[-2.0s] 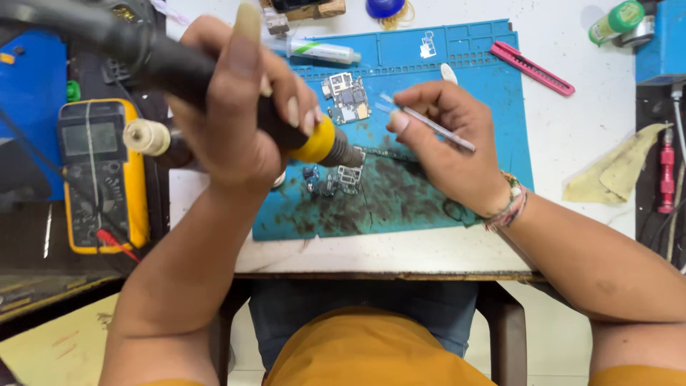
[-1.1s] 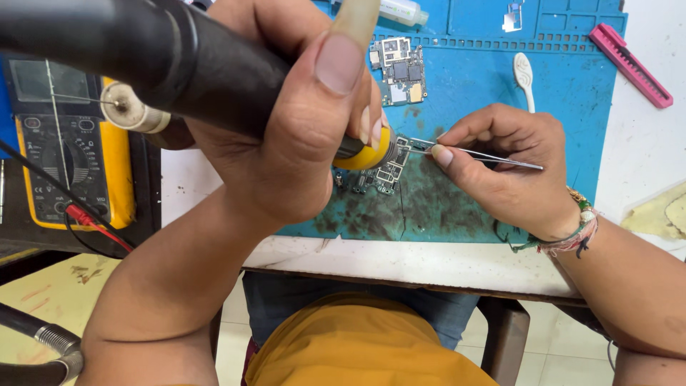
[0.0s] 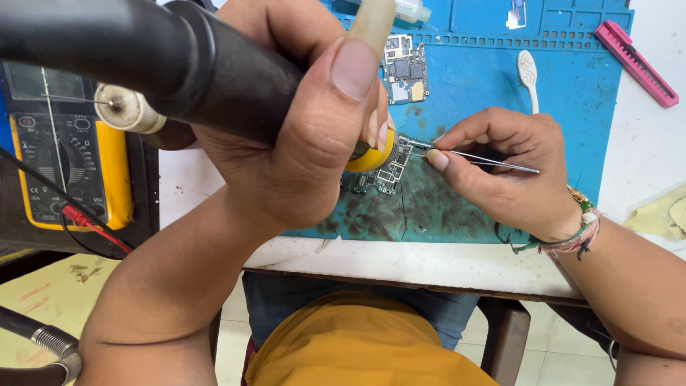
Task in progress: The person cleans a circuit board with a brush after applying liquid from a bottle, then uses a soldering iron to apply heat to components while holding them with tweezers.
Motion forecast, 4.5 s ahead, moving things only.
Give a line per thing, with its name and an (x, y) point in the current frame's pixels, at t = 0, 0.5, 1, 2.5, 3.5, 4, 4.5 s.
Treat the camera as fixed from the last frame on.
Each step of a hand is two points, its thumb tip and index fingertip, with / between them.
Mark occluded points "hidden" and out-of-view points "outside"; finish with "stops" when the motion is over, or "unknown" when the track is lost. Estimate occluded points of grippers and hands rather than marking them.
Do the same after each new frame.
black hot air gun with yellow collar: (234, 84) (240, 86) (242, 85) (245, 86) (249, 89) stops
left hand: (354, 59)/(338, 99) (360, 58)/(342, 102) (359, 59)/(338, 100) (361, 64)/(340, 103) (371, 64)/(343, 106) stops

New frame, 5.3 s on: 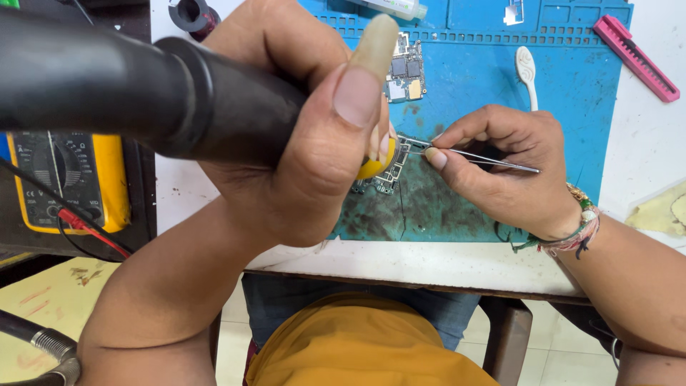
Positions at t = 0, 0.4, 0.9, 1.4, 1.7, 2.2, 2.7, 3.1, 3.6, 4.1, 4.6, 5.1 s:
black hot air gun with yellow collar: (232, 108) (229, 97) (218, 95) (220, 96) (219, 99) (217, 100) (218, 102) (219, 103) (216, 103) (218, 105) (219, 108) (229, 108)
left hand: (356, 84)/(334, 119) (348, 74)/(330, 106) (341, 72)/(324, 104) (343, 82)/(326, 108) (342, 82)/(325, 108) (342, 83)/(325, 108) (346, 85)/(328, 113) (343, 86)/(326, 110) (344, 84)/(326, 113) (343, 88)/(326, 114) (348, 80)/(324, 114) (359, 81)/(329, 115)

